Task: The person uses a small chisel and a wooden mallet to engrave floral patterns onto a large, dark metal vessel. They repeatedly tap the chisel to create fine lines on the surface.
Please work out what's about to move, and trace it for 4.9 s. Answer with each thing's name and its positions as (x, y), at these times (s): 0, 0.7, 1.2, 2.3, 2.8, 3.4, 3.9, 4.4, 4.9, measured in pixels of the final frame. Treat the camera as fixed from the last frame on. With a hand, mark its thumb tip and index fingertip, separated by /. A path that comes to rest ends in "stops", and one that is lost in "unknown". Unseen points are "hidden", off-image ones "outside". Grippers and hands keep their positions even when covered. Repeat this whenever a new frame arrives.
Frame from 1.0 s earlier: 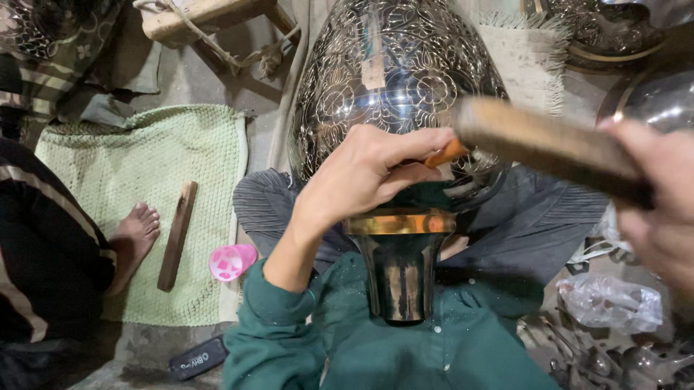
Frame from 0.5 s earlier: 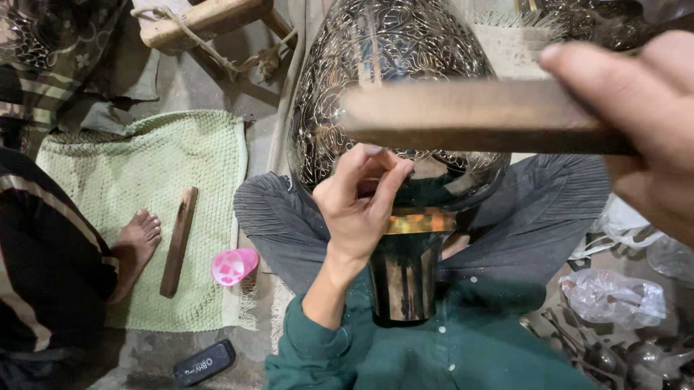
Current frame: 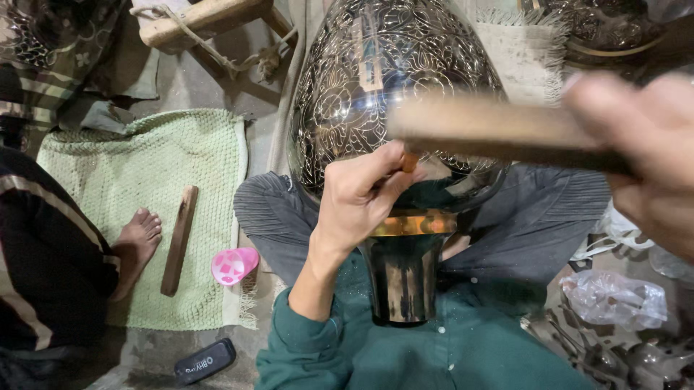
small orange-handled chisel: (410, 161) (431, 161) (480, 199) (449, 150) (433, 160) (418, 168) (402, 132) (449, 130) (470, 144)
flat wooden mallet stick: (515, 132) (548, 153) (554, 226) (527, 216) (586, 161) (549, 138) (542, 161) (540, 163) (590, 158)
left hand: (416, 171)/(411, 157) (424, 181)/(437, 151) (450, 196)/(488, 192) (448, 171)/(474, 131) (427, 181)/(441, 150) (424, 176)/(421, 160) (416, 152)/(406, 107) (444, 156)/(465, 104) (462, 169)/(491, 124)
right hand: (612, 149)/(575, 94) (617, 186)/(612, 122) (564, 246)/(595, 220) (524, 247)/(551, 211) (590, 198)/(613, 136) (637, 176)/(583, 123) (592, 201)/(578, 140) (590, 206)/(577, 147) (598, 201)/(627, 141)

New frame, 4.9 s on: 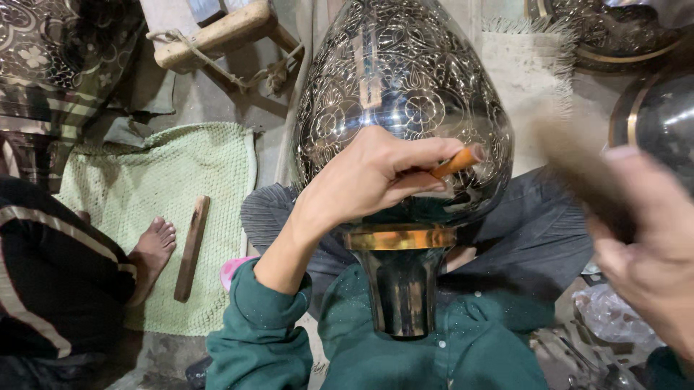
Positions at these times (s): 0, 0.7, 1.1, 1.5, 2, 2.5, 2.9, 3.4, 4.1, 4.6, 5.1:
small orange-handled chisel: (453, 164) (466, 179) (462, 174) (454, 167) (434, 152) (377, 163) (360, 174) (367, 166) (427, 141) (453, 162) (456, 169)
flat wooden mallet stick: (586, 173) (571, 205) (548, 205) (599, 188) (538, 135) (441, 98) (456, 111) (402, 115) (554, 142) (638, 157) (569, 195)
left hand: (447, 188)/(473, 144) (449, 199)/(481, 168) (452, 196)/(484, 169) (436, 188)/(468, 154) (426, 173)/(445, 136) (398, 175)/(374, 142) (389, 177)/(360, 160) (393, 171)/(364, 149) (427, 170)/(442, 113) (443, 188)/(469, 145) (447, 194)/(476, 155)
right hand: (596, 217)/(622, 157) (579, 236)/(601, 188) (559, 242)/(582, 195) (547, 219)/(588, 183) (593, 175)/(575, 112) (579, 106)/(489, 58) (562, 110)/(481, 68) (572, 106)/(471, 62) (578, 187)/(588, 134) (591, 201)/(613, 180) (603, 225)/(609, 172)

